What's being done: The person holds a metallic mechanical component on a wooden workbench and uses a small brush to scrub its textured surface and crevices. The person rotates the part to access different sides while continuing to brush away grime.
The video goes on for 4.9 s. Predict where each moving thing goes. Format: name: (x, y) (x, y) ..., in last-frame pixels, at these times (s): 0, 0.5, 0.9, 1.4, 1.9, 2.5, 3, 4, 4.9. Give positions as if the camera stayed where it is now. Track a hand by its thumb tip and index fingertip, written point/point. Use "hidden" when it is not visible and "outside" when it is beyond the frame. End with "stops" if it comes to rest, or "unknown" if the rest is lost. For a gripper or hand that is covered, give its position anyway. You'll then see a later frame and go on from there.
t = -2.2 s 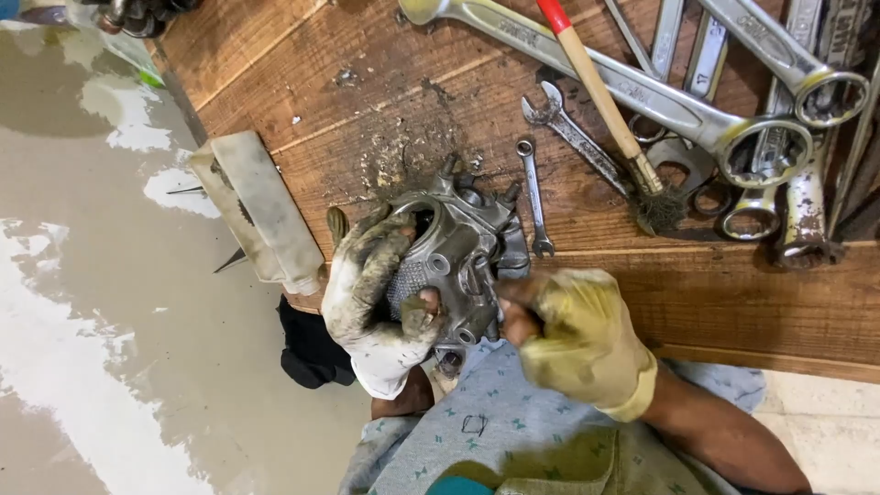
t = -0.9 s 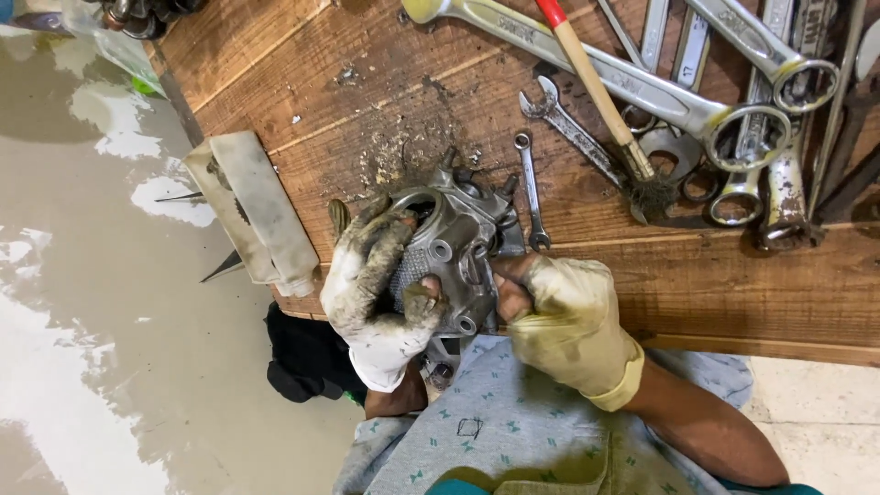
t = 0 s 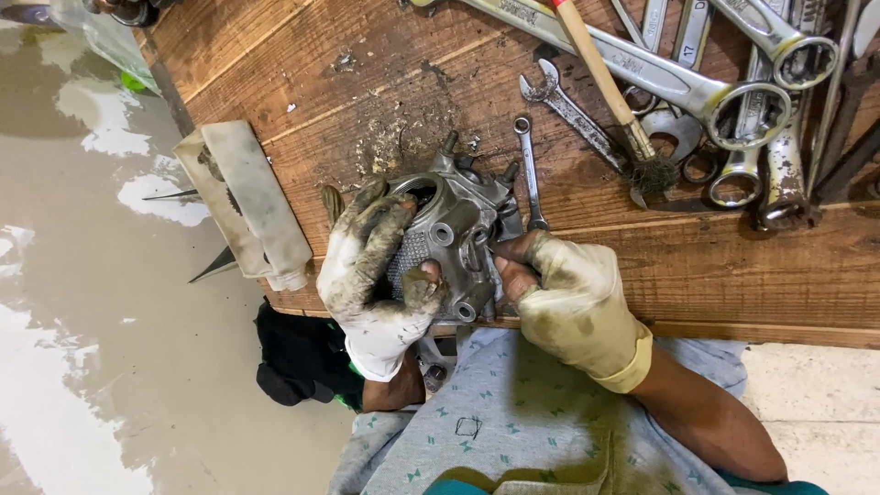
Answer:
gray metal cylinder head: (447, 239) (443, 238) (447, 241) (446, 246) (441, 249) (435, 247) (438, 251) (430, 255) (430, 261)
left hand: (431, 260)/(412, 212) (434, 264)/(413, 216) (437, 260)/(416, 213) (437, 267)/(414, 217) (427, 263)/(408, 216) (417, 263)/(403, 214) (414, 263)/(406, 217) (412, 264)/(400, 219) (417, 271)/(400, 220)
right hand: (508, 258)/(501, 262) (510, 269)/(508, 271) (521, 304)/(520, 313) (502, 287)/(521, 304) (515, 294)/(538, 311) (512, 291)/(504, 292) (519, 295)/(512, 310) (521, 299)/(524, 316) (523, 247)/(517, 243)

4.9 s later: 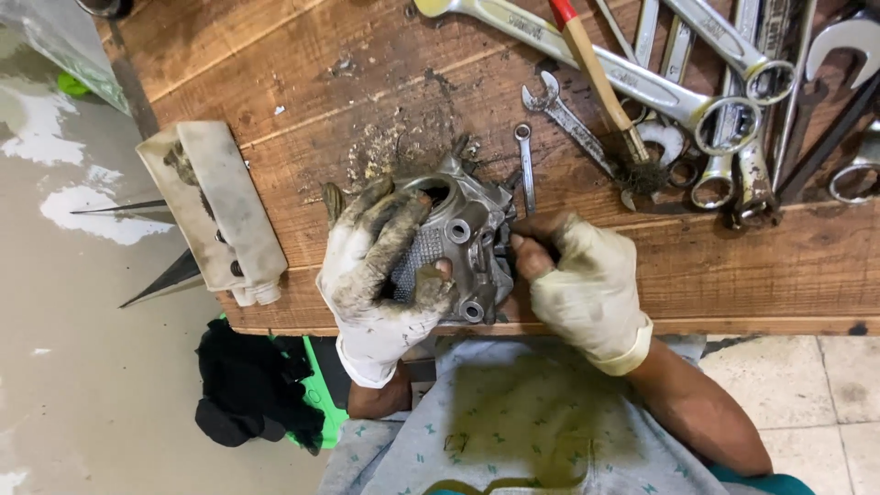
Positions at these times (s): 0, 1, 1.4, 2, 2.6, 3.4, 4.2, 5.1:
gray metal cylinder head: (451, 241) (466, 227) (469, 224) (465, 225) (470, 223) (386, 226) (387, 236) (418, 235)
thin brass-handled brush or pick: hidden (506, 232) (505, 236) (504, 230) (510, 224) (429, 226) hidden (471, 256)
left hand: (438, 250)/(421, 199) (470, 250)/(435, 184) (494, 258)/(446, 172) (522, 284)/(468, 170) (501, 285)/(449, 188) (381, 295)/(341, 169) (398, 318)/(354, 197) (430, 341)/(414, 215)
right hand: (526, 237)/(523, 232) (517, 239)/(509, 240) (519, 239)/(512, 243) (522, 240)/(511, 242) (519, 237)/(516, 231) (445, 236)/(437, 221) (455, 276)/(441, 269) (499, 266)/(482, 252)

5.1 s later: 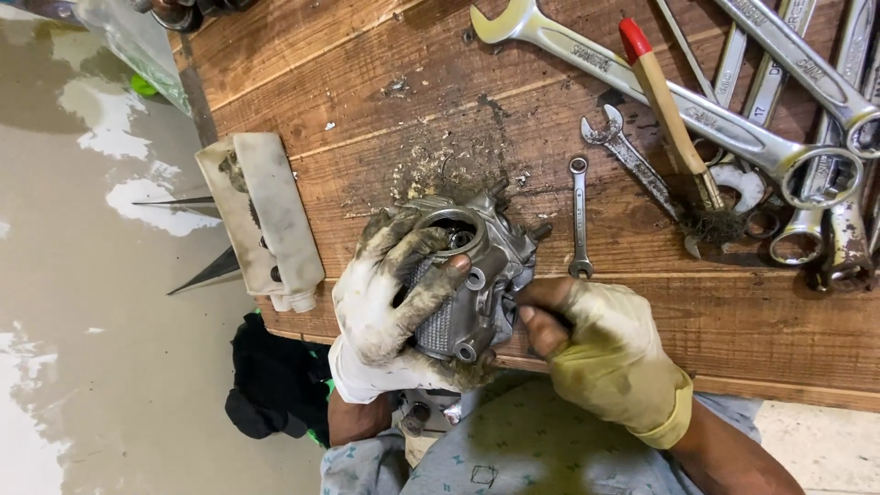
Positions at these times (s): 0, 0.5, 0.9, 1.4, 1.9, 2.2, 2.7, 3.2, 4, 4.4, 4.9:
gray metal cylinder head: (465, 281) (466, 281) (467, 283) (465, 276) (461, 283) (463, 288) (462, 287) (461, 285) (437, 301) (425, 299) (432, 306)
thin brass-handled brush or pick: (514, 298) hidden hidden hidden hidden hidden hidden hidden (477, 303) stops
left hand: (469, 393)/(462, 260) (483, 382)/(446, 248) (478, 390)/(449, 251) (482, 372)/(447, 247) (486, 365)/(444, 258) (483, 372)/(441, 262) (484, 363)/(442, 262) (475, 352)/(441, 261) (440, 373)/(420, 269) (440, 397)/(385, 265) (420, 395)/(407, 277)
right hand: (543, 312)/(526, 296) (521, 334)/(502, 324) (515, 320)/(500, 315) (515, 316)/(505, 318) (507, 334)/(494, 324) (521, 329)/(504, 322) (509, 329)/(503, 326) (521, 330)/(510, 338) (487, 311)/(481, 304) (458, 333)/(453, 340) (496, 311)/(492, 303)

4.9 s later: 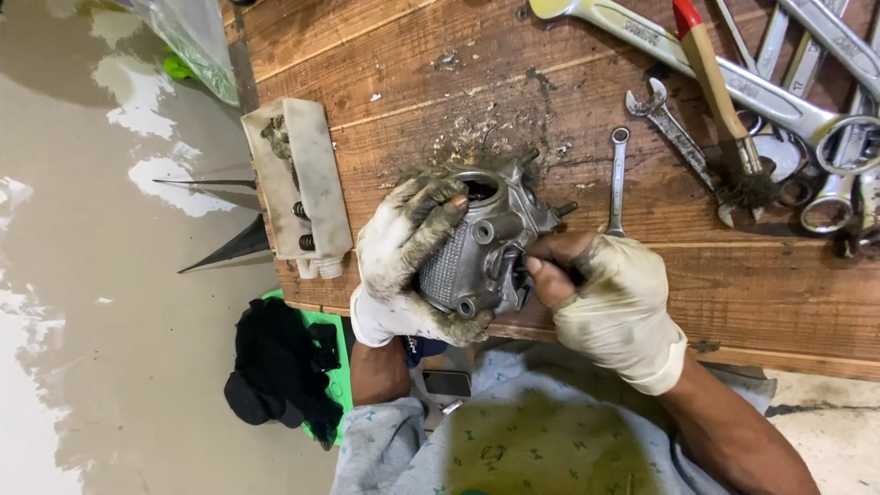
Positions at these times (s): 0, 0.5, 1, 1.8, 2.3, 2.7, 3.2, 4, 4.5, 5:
gray metal cylinder head: (481, 243) (496, 245) (494, 243) (466, 225) (466, 227) (466, 227) (466, 227) (471, 220) (471, 152) (457, 116)
thin brass-handled brush or pick: (523, 254) hidden hidden (613, 256) (517, 344) (514, 399) (469, 389) (566, 272) (527, 157) (507, 130)
left hand: (473, 312)/(469, 202) (514, 345)/(501, 211) (504, 340)/(475, 222) (483, 287)/(399, 214) (513, 403)/(493, 360) (445, 387)/(473, 366) (414, 373)/(431, 359) (413, 331)/(407, 233) (463, 195)/(392, 128) (445, 127)/(368, 43)
right hand: (536, 259)/(534, 251) (553, 269)/(548, 267) (601, 253)/(587, 246) (615, 267)/(628, 257) (542, 344)/(520, 332) (520, 446)/(524, 379) (519, 415)/(529, 358) (521, 258)/(549, 254) (498, 140)/(509, 138) (488, 108)/(480, 103)

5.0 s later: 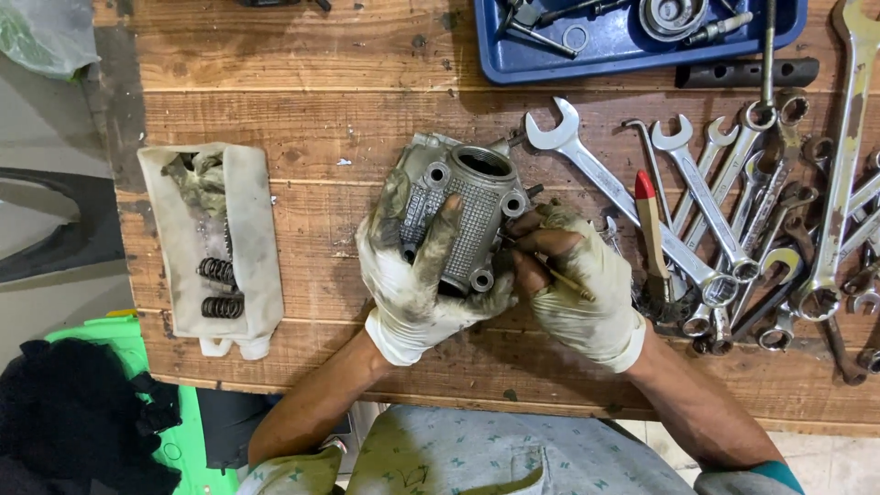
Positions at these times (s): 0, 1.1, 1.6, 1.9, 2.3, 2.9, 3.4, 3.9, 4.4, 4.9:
thin brass-handled brush or pick: (550, 271) (550, 293) (537, 302) (533, 307) (543, 297) (542, 296) (544, 290) (549, 288) stops
left hand: (512, 272)/(465, 191) (495, 288)/(469, 212) (495, 284)/(469, 210) (493, 278)/(470, 207) (499, 285)/(471, 210) (496, 275)/(471, 207) (497, 279)/(472, 209) (494, 277)/(472, 210) (494, 275)/(471, 208) (488, 273)/(466, 208)
right hand: (526, 242)/(526, 241) (515, 261)/(516, 243) (508, 264)/(508, 249) (508, 264)/(506, 249) (515, 253)/(511, 242) (515, 252)/(514, 243) (516, 247)/(511, 241) stops

